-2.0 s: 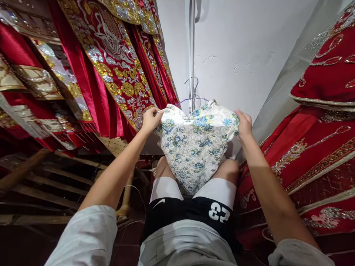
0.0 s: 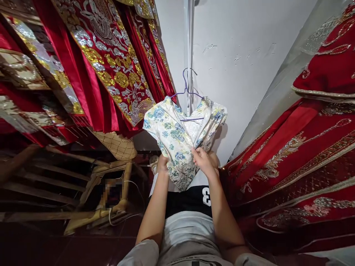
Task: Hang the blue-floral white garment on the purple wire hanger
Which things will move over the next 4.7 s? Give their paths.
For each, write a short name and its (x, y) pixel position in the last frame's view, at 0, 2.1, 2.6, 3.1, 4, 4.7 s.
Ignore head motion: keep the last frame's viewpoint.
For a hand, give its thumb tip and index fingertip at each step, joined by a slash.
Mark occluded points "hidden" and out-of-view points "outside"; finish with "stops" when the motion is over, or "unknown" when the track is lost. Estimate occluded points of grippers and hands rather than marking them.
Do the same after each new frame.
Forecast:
white blue-floral garment: (183, 140) (188, 136) (192, 143) (191, 155) (181, 144) (180, 143)
right hand: (191, 149)/(195, 154) (187, 135)/(186, 141) (195, 141)/(193, 143) (195, 125)/(194, 123) unknown

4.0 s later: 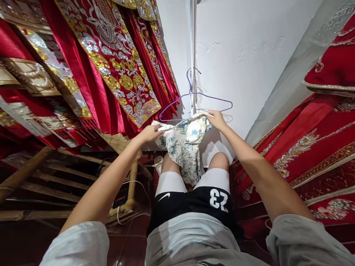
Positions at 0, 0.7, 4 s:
white blue-floral garment: (185, 144) (184, 143) (187, 136)
left hand: (164, 131)/(162, 131) (166, 114)/(165, 114) unknown

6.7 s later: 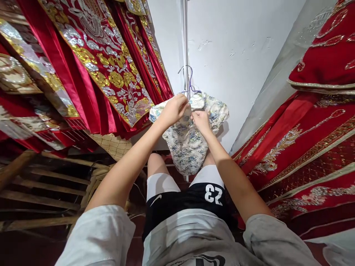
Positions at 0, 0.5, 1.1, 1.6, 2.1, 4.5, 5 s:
white blue-floral garment: (189, 137) (193, 132) (188, 161) (190, 149) (179, 147) hidden (181, 127)
left hand: (189, 104)/(188, 107) (156, 124)/(157, 125) (186, 135)/(188, 137) (184, 155)/(182, 150) (153, 140)/(148, 140) unknown
right hand: (191, 113)/(192, 120) (191, 134)/(191, 140) (196, 138)/(191, 144) (193, 121)/(190, 116) (198, 122)/(198, 123) (200, 205)/(178, 142) (192, 166)/(181, 155)

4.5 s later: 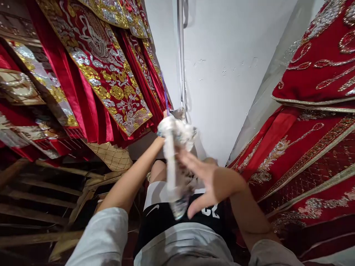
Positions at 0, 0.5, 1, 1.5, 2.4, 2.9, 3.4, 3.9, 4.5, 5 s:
white blue-floral garment: hidden (176, 136) (177, 150) (174, 147) (180, 144) (184, 143) (181, 142) (188, 139) (187, 159) (183, 173)
right hand: (190, 218)/(171, 151) (185, 176)/(175, 164) (188, 156)/(191, 165) (188, 154)/(190, 161) (182, 160)/(184, 166) (184, 109)/(182, 114) (182, 118)/(183, 125) (180, 147)/(180, 153) (191, 147)/(188, 155) (178, 156)/(178, 154)

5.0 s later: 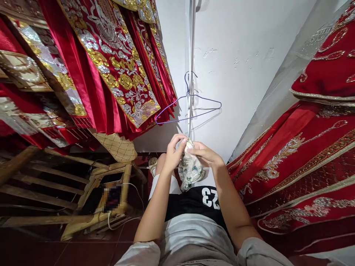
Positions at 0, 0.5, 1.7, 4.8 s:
white blue-floral garment: (190, 166) (185, 150) (194, 141) (184, 137)
purple wire hanger: (189, 105) (189, 105) (193, 102) (182, 94)
left hand: (188, 142)/(189, 140) (168, 151)/(158, 154) (168, 116)/(170, 113) (171, 138)/(168, 133)
right hand: (186, 150)/(185, 148) (192, 116)/(192, 114) (217, 118)/(222, 102) (199, 115)/(203, 91)

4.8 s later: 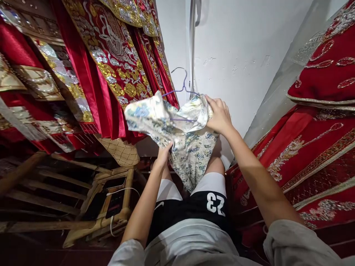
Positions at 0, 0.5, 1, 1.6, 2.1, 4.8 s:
purple wire hanger: (183, 100) (198, 94) (187, 107) (192, 110) stops
left hand: (173, 142)/(170, 137) (175, 148)/(176, 145) unknown
right hand: (200, 119)/(204, 96) (212, 113)/(221, 96) (205, 128)/(208, 111) (196, 147)/(200, 157) (197, 152)/(198, 159) (193, 151)/(192, 157)

